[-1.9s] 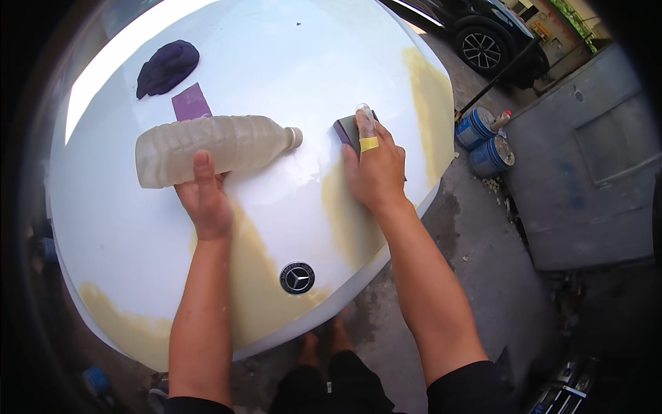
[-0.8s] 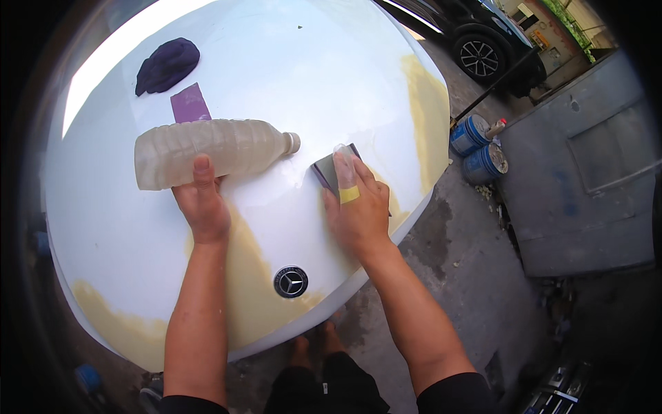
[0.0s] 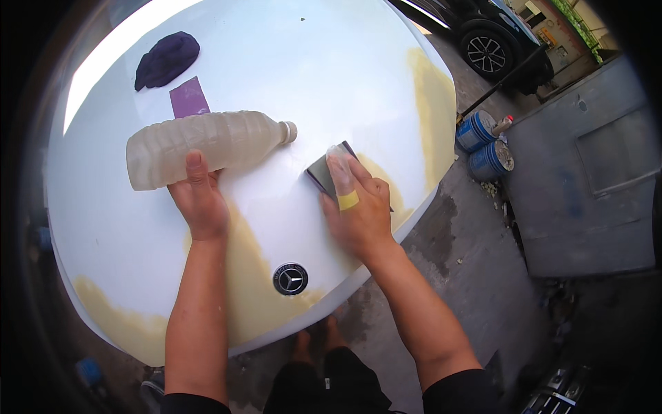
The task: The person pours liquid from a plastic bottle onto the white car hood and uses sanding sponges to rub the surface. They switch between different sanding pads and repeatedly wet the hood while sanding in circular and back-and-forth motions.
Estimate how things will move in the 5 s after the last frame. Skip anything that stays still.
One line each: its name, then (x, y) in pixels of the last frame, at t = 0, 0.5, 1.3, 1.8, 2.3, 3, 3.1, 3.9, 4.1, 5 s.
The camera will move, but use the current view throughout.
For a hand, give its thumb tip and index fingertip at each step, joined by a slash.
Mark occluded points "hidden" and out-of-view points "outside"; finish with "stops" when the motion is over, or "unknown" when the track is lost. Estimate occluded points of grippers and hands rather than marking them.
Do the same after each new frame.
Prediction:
sanding block with purple sandpaper: (342, 177) (342, 161) (342, 237) (344, 221) (340, 207) (340, 192) (348, 262) (350, 144) (372, 218) (384, 177)
left hand: (188, 151)/(181, 129) (187, 152)/(182, 126) (175, 158)/(177, 129) (176, 158)/(181, 125) (173, 156)/(184, 123) (165, 160)/(178, 130) (168, 162)/(178, 134) (175, 156)/(181, 135) (172, 160)/(178, 138) (162, 167)/(171, 144)
right hand: (327, 191)/(331, 152) (325, 181)/(331, 142) (327, 247)/(331, 218) (332, 239)/(336, 207) (327, 227)/(329, 195) (325, 217)/(333, 182) (333, 267)/(337, 241) (340, 164)/(344, 126) (361, 233)/(362, 204) (379, 197)/(366, 177)

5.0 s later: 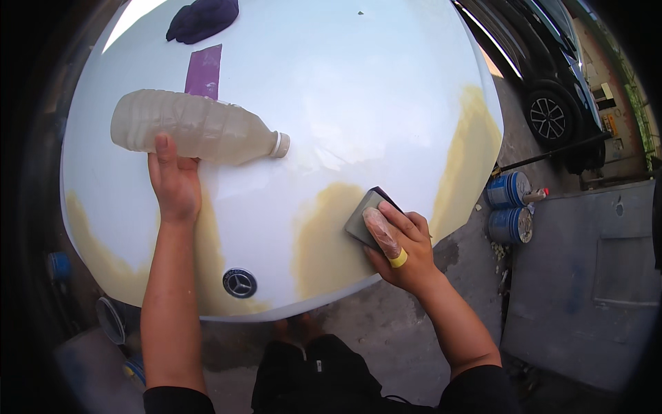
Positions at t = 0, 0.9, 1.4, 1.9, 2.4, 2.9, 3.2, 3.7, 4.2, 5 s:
translucent plastic water bottle: (197, 127) (198, 126) (199, 124) (201, 122) (200, 121) (205, 123) (200, 127) (208, 124) stops
sanding block with purple sandpaper: (379, 220) (368, 208) (361, 169) (362, 170) (361, 154) (363, 156) (347, 214) (388, 166) (391, 163) (374, 222)
left hand: (154, 134)/(177, 108) (154, 129)/(177, 105) (148, 128)/(173, 103) (152, 123)/(176, 102) (153, 122)/(177, 101) (159, 122)/(185, 98) (166, 127)/(191, 99) (175, 128)/(198, 98) (174, 124)/(199, 96) (169, 123)/(192, 95)
right hand: (367, 237)/(357, 216) (358, 226)/(347, 194) (346, 197)/(348, 156) (350, 197)/(356, 159) (348, 180)/(358, 138) (348, 178)/(362, 138) (334, 220)/(352, 187) (358, 184)/(389, 154) (363, 175)/(398, 149) (352, 226)/(383, 204)

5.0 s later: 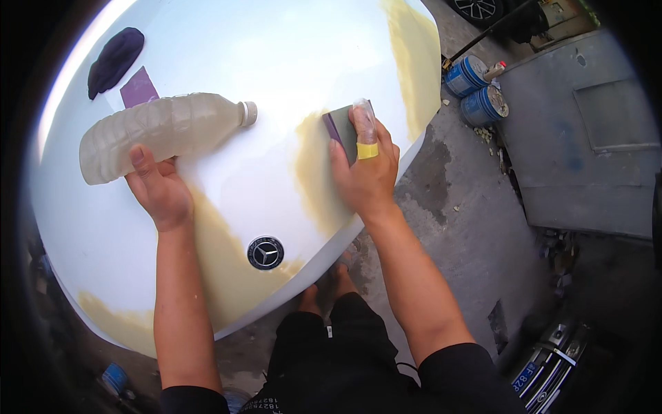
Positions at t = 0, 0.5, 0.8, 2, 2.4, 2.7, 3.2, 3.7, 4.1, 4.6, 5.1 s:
sanding block with purple sandpaper: (354, 135) (355, 115) (320, 204) (331, 98) (306, 133) (317, 228) (321, 218) (323, 199) (347, 114) (378, 140) (396, 150)
right hand: (337, 149)/(353, 114) (337, 131)/(354, 95) (310, 213)/(317, 180) (314, 125)/(326, 88) (291, 150)/(294, 108) (306, 234)/(304, 208) (310, 232)/(313, 204) (313, 218)/(317, 189) (329, 136)/(343, 99) (359, 156)/(381, 125) (372, 164)/(398, 138)

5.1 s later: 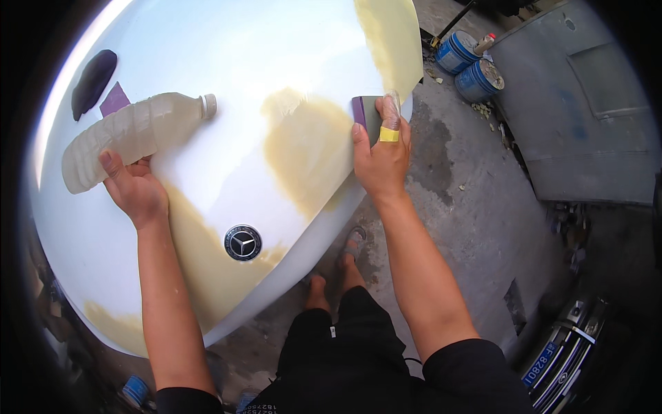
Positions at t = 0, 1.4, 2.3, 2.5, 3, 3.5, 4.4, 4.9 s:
translucent plastic water bottle: (136, 132) (130, 135) (135, 129) (134, 132) (127, 137) (165, 82) (170, 82) (164, 86)
sanding block with purple sandpaper: (373, 121) (380, 136) (363, 157) (319, 227) (312, 206) (360, 152) (371, 153) (330, 193)
left hand: (97, 155)/(109, 129) (93, 158)/(108, 132) (92, 153)/(109, 123) (89, 155)/(106, 128) (91, 157)/(105, 130) (129, 87)/(135, 69) (132, 85)/(146, 69) (130, 90)/(141, 75)
right hand: (349, 140)/(373, 107) (357, 145)/(396, 127) (362, 152)/(392, 147) (297, 224)/(347, 203) (289, 214)/(318, 184) (336, 162)/(362, 131) (339, 170)/(365, 139) (318, 204)/(331, 171)

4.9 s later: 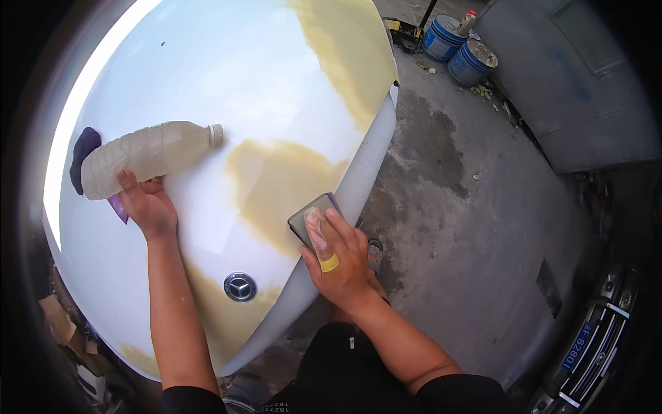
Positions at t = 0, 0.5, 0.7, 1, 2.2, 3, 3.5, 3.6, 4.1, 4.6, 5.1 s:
translucent plastic water bottle: (148, 155) (149, 153) (146, 156) (146, 155) (134, 154) (135, 154) (135, 155) (137, 151) (140, 148) (139, 147) (141, 239)
sanding block with purple sandpaper: (320, 226) (309, 162) (294, 138) (266, 122) (263, 154) (276, 213) (308, 191) (355, 127) (375, 137) (401, 143) (345, 65)
left hand: (117, 170)/(126, 148) (118, 173)/(127, 148) (116, 177)/(123, 155) (117, 175)/(122, 156) (111, 165)/(119, 145) (112, 167)/(121, 144) (109, 167)/(116, 144) (111, 164)/(115, 145) (111, 161)/(115, 142) (112, 159)/(116, 140) (112, 272)/(125, 240)
right hand: (311, 237)/(316, 205) (307, 191)/(296, 156) (297, 172)/(279, 137) (266, 147)/(241, 115) (253, 175)/(242, 134) (271, 227)/(263, 193) (296, 212)/(301, 177) (337, 135)/(356, 104) (358, 147)/(380, 121) (400, 133)/(427, 118) (339, 82)/(342, 49)

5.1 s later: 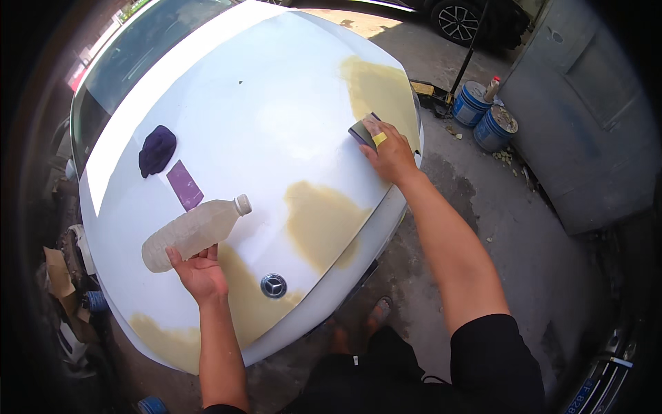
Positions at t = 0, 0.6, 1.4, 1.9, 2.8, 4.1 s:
translucent plastic water bottle: (193, 233) (336, 301) (352, 299) (363, 308) (371, 315) (377, 323)
sanding block with purple sandpaper: (369, 135) (362, 116) stops
left hand: (165, 248)/(177, 230) (325, 317)/(344, 307) (309, 173)/(282, 143) (311, 247)/(301, 207) (318, 190)/(288, 156) (334, 269)/(340, 239)
right hand: (364, 148)/(368, 122) (344, 290)/(347, 255) (358, 299)/(369, 261) (371, 308)/(378, 273) (377, 318)/(383, 281) (383, 323)/(382, 291)

